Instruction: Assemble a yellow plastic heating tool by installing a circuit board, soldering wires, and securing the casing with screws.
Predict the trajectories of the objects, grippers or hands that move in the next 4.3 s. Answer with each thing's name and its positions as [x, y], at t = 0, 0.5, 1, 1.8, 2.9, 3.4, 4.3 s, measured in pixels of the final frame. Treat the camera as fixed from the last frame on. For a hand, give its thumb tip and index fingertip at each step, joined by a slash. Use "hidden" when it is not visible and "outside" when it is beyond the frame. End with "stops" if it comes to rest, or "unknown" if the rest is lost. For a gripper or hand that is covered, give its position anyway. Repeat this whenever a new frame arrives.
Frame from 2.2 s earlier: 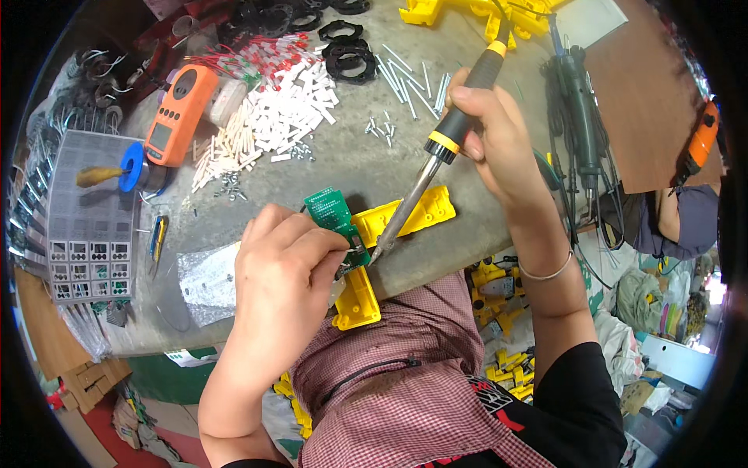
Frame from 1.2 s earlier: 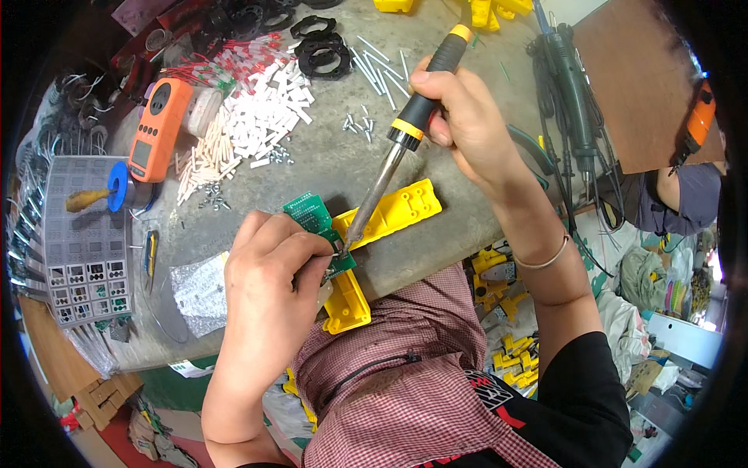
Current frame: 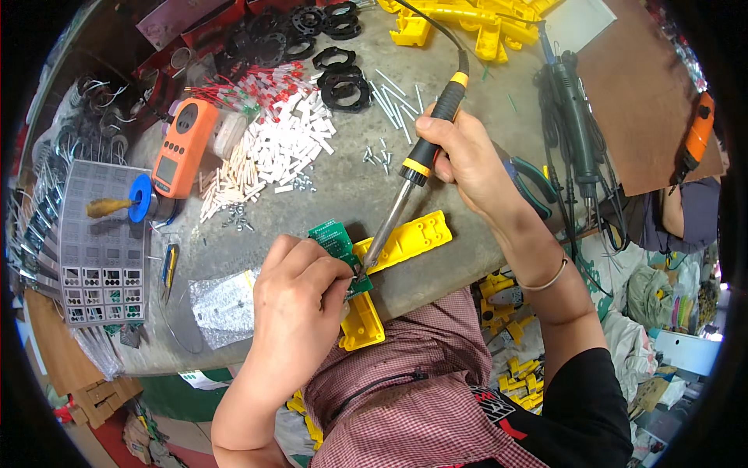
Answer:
black and yellow soldering iron: [417, 167] [418, 167] [436, 159] [448, 160] [424, 165] [441, 154] [452, 141]
right hand: [419, 117]/[422, 136] [417, 118]/[421, 131] [444, 110]/[439, 125] [461, 107]/[456, 119] [428, 117]/[429, 132] [449, 105]/[444, 117] [464, 87]/[459, 101]

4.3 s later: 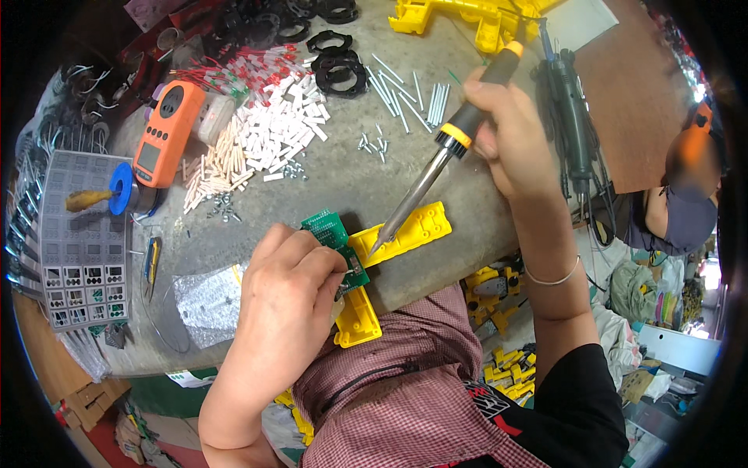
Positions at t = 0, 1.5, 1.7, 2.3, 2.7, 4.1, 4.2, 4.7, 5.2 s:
black and yellow soldering iron: [456, 136] [153, 67] [153, 67] [153, 67] [153, 67] [170, 67] [169, 65] [433, 136] [406, 169]
black power cord: hidden [596, 126] [623, 114] [592, 168] [335, 51] [289, 109] [291, 117] [330, 109] [333, 111]
left hand: [330, 280]/[332, 271] [349, 345]/[324, 294] [345, 341]/[317, 289] [457, 342]/[437, 253] [272, 137]/[300, 168] [285, 226]/[286, 217] [290, 236]/[291, 226] [308, 271]/[305, 258] [310, 270]/[311, 257]
right hand: [470, 81]/[463, 95] [596, 131]/[605, 132] [627, 121]/[633, 126] [640, 77]/[619, 56] [370, 83]/[350, 98] [190, 70]/[165, 56] [173, 78]/[159, 60] [478, 75]/[458, 98] [434, 109]/[420, 129]

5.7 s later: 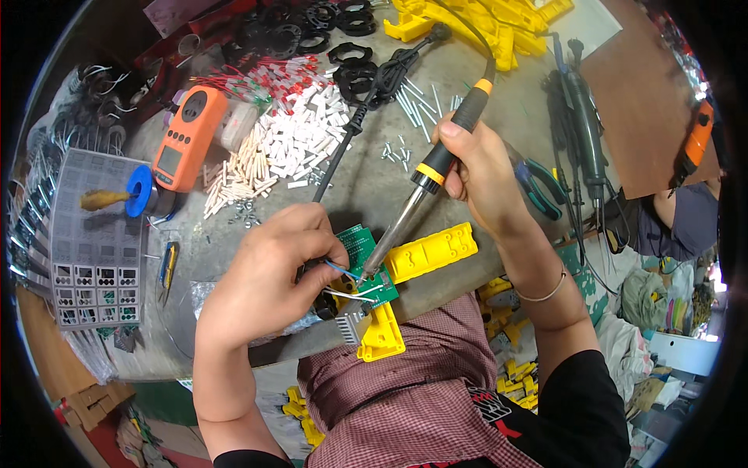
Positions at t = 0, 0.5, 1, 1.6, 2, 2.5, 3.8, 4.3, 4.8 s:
black and yellow soldering iron: [430, 174] [432, 170] [433, 171] [436, 175] [435, 173] [433, 174] [443, 166] [452, 163] [462, 164]
right hand: [444, 121]/[440, 147] [445, 121]/[438, 138] [453, 121]/[443, 140] [457, 127]/[450, 140] [449, 129]/[445, 142] [450, 128]/[445, 142] [462, 116]/[456, 134] [469, 112]/[462, 128] [476, 110]/[469, 129]

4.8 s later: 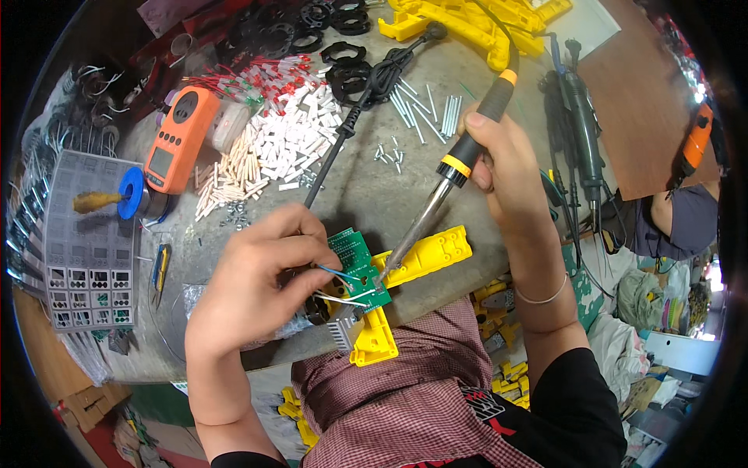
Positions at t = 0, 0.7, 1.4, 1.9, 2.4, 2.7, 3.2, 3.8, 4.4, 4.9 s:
black and yellow soldering iron: [456, 166] [436, 162] [438, 159] [449, 153] [435, 153] [436, 154] [435, 159] [435, 158] [435, 158] [428, 159]
thin solder wire: [164, 339] [164, 339] [164, 339] [161, 350] [188, 304] [180, 278] [176, 273] [176, 276] [176, 277] hidden
left hand: [323, 281]/[332, 265] [336, 277]/[348, 265] [341, 275]/[352, 261] [128, 345]/[110, 333] [172, 301]/[170, 291] [321, 283]/[327, 275] [318, 279]/[322, 272] [318, 279]/[326, 272] [327, 283]/[328, 276] [171, 260]/[170, 245]
right hand: [471, 110]/[464, 129] [444, 113]/[445, 141] [448, 107]/[443, 133] [460, 105]/[459, 126] [441, 107]/[445, 130] [444, 103]/[446, 135] [443, 109]/[446, 140] [445, 109]/[437, 133] [443, 110]/[449, 143] [439, 105]/[437, 132]

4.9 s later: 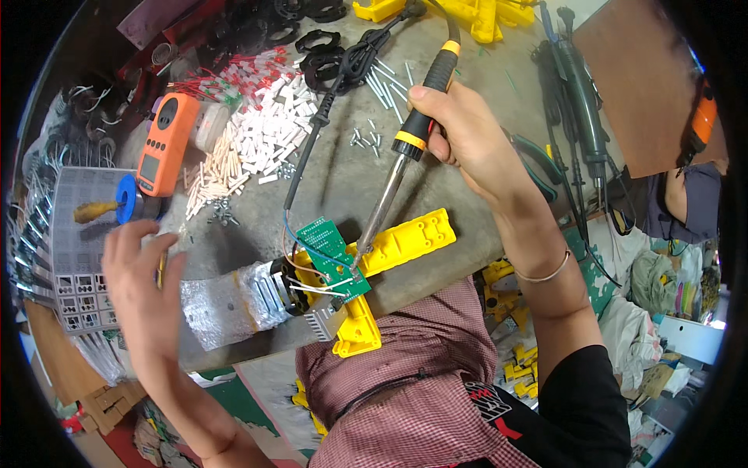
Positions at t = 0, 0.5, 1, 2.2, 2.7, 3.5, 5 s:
black and yellow soldering iron: [410, 140] [413, 142] [415, 141] [431, 133] outside [147, 85] [147, 85]
black power cord: [325, 108] [330, 106] [331, 106] [333, 106] [334, 103] [345, 107] [492, 200]
left hand: [165, 256]/[163, 242] [307, 260]/[314, 242] [320, 267]/[327, 251] [327, 263]/[329, 250] [337, 262]/[335, 252] [343, 258]/[338, 257] [328, 331]/[317, 307]
right hand: [414, 83]/[417, 111] [419, 86]/[423, 111] [418, 91]/[422, 118] [440, 71]/[436, 100] outside [380, 39]/[348, 31] [420, 309]/[412, 279]

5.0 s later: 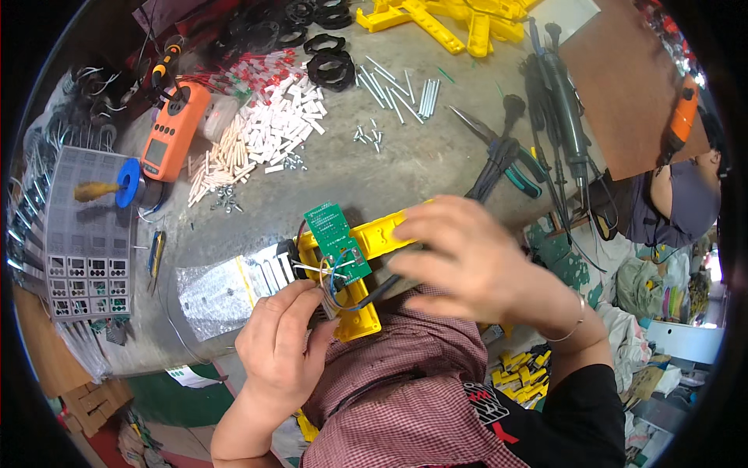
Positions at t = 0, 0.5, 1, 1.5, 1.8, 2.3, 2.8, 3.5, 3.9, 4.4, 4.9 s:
black power cord: [482, 193] [502, 166] [454, 181] [456, 175] [459, 172] [463, 181] [450, 195] stops
green circuit board: [338, 243] [338, 243] [338, 247] [338, 245] [340, 244] [345, 262] [342, 277] [335, 282] [332, 284] [327, 279] [326, 286]
finned metal heat sink: [326, 307] [332, 300] [332, 303] [335, 303] [336, 305] [321, 317] [315, 327] [318, 339] [317, 339] [318, 341] [322, 349]
left hand: [326, 320]/[318, 291] [323, 324]/[316, 294] [331, 323]/[323, 291] [331, 324]/[324, 294] [331, 324]/[323, 294] [318, 336]/[313, 301] [315, 345]/[299, 311] [318, 359]/[310, 322] [303, 354]/[310, 320] [308, 355]/[310, 320] [308, 367]/[304, 333]
right hand: [416, 296]/[409, 264] [396, 192]/[396, 175] [358, 255]/[359, 239] [352, 237]/[358, 219] [362, 238]/[366, 219] [375, 284]/[371, 227] [366, 325]/[346, 251] [360, 326]/[348, 270] [359, 322]/[354, 274] [358, 314]/[351, 272] [362, 326]/[344, 281]

